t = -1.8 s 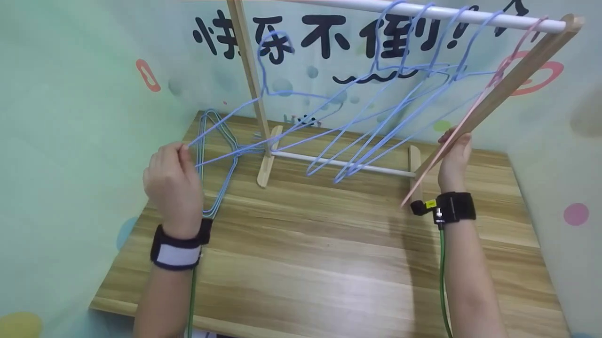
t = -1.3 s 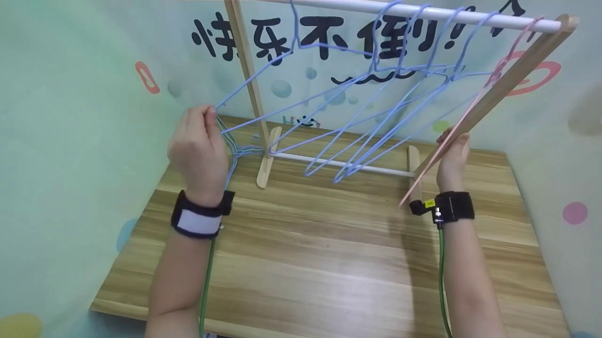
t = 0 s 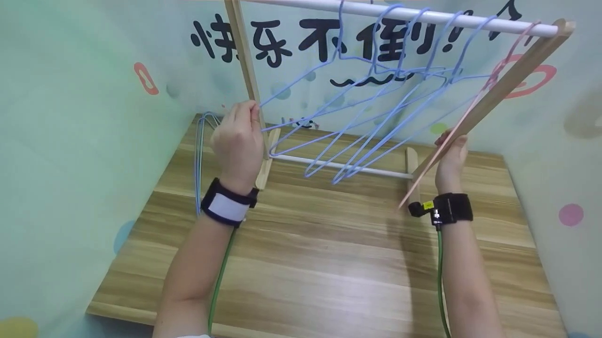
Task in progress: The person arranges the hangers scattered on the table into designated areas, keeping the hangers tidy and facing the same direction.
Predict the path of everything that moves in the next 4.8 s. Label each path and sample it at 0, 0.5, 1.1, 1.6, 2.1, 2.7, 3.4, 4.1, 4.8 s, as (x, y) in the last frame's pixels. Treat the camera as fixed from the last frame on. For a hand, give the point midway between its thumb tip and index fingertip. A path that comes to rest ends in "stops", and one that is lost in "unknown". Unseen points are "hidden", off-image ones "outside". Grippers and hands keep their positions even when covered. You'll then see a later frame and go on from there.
left hand: (256, 99) (259, 105) (262, 107) (259, 110) (242, 129) (227, 147) (212, 162) (213, 184) (213, 198)

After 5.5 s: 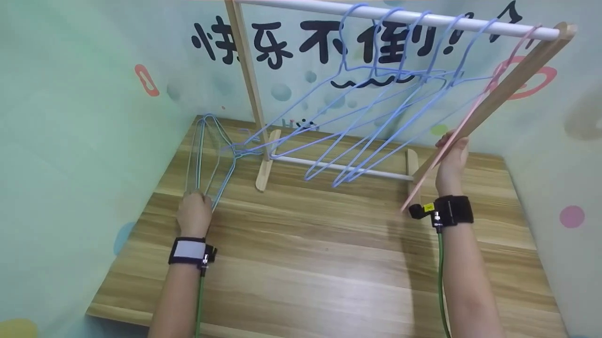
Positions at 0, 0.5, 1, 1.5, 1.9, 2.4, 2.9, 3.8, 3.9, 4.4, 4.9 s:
blue wire hanger: (207, 158) (187, 153) (182, 151) (188, 155) (187, 163) (188, 165) (201, 168) (240, 108) (243, 96) (266, 64) (305, 65)
left hand: (204, 193) (181, 182) (160, 179) (146, 182) (123, 181) (116, 181) (131, 179) (173, 138) (178, 131) (208, 103) (238, 103)

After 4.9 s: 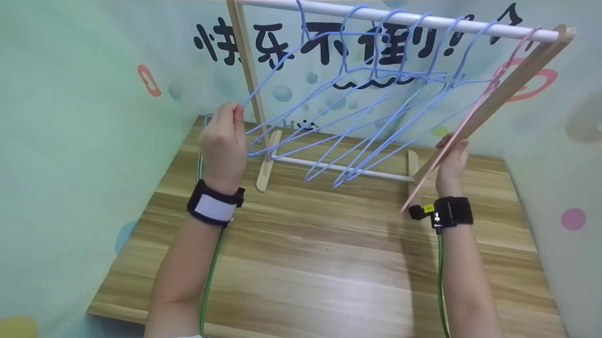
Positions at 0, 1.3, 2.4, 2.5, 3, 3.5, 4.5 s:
blue wire hanger: (306, 66) (314, 93) stops
left hand: (239, 103) (247, 112) (215, 124) (206, 125) (190, 144) (202, 167) (211, 187)

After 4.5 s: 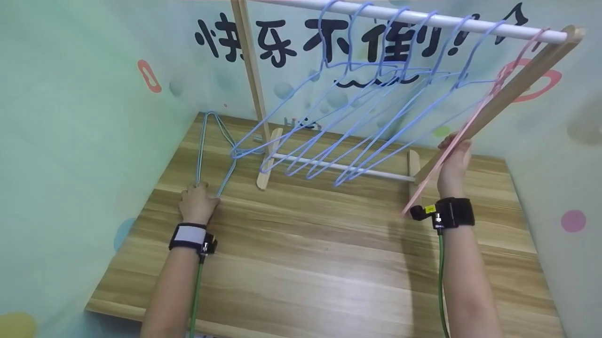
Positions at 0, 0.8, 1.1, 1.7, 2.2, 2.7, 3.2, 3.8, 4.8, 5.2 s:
blue wire hanger: (216, 161) (207, 160) (201, 159) (187, 156) (181, 153) (190, 154) (197, 163) (214, 155) (231, 86) (265, 69)
left hand: (211, 185) (195, 188) (191, 185) (167, 178) (148, 175) (129, 170) (124, 171) (137, 166) (172, 137) (197, 122)

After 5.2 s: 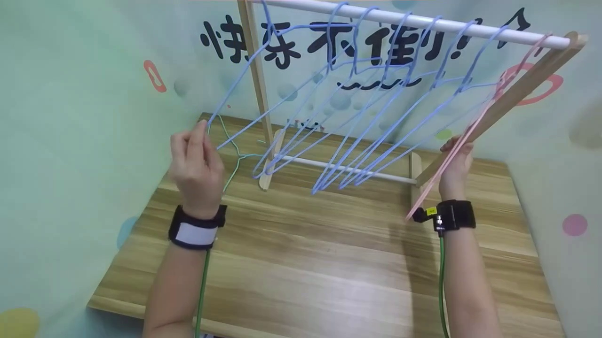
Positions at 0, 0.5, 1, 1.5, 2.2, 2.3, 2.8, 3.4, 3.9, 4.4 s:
blue wire hanger: (274, 70) (291, 81) (298, 93) (300, 96) (301, 96) (301, 96) (300, 98) (299, 98) stops
left hand: (204, 122) (222, 123) (230, 130) (234, 133) (234, 137) (234, 138) (230, 146) (215, 151) (195, 154) (191, 158)

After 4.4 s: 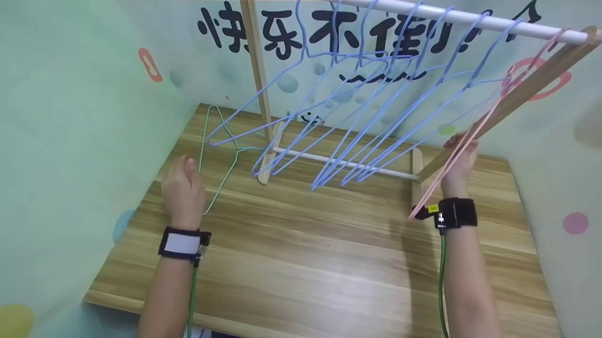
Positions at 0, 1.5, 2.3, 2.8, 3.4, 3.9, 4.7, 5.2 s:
green wire hanger: (218, 158) (218, 158) (215, 159) (211, 154) (199, 148) (209, 151) (202, 152) (203, 155)
left hand: (188, 152) (199, 181) (202, 191) (204, 190) (192, 185) (181, 179) (147, 167) (139, 163)

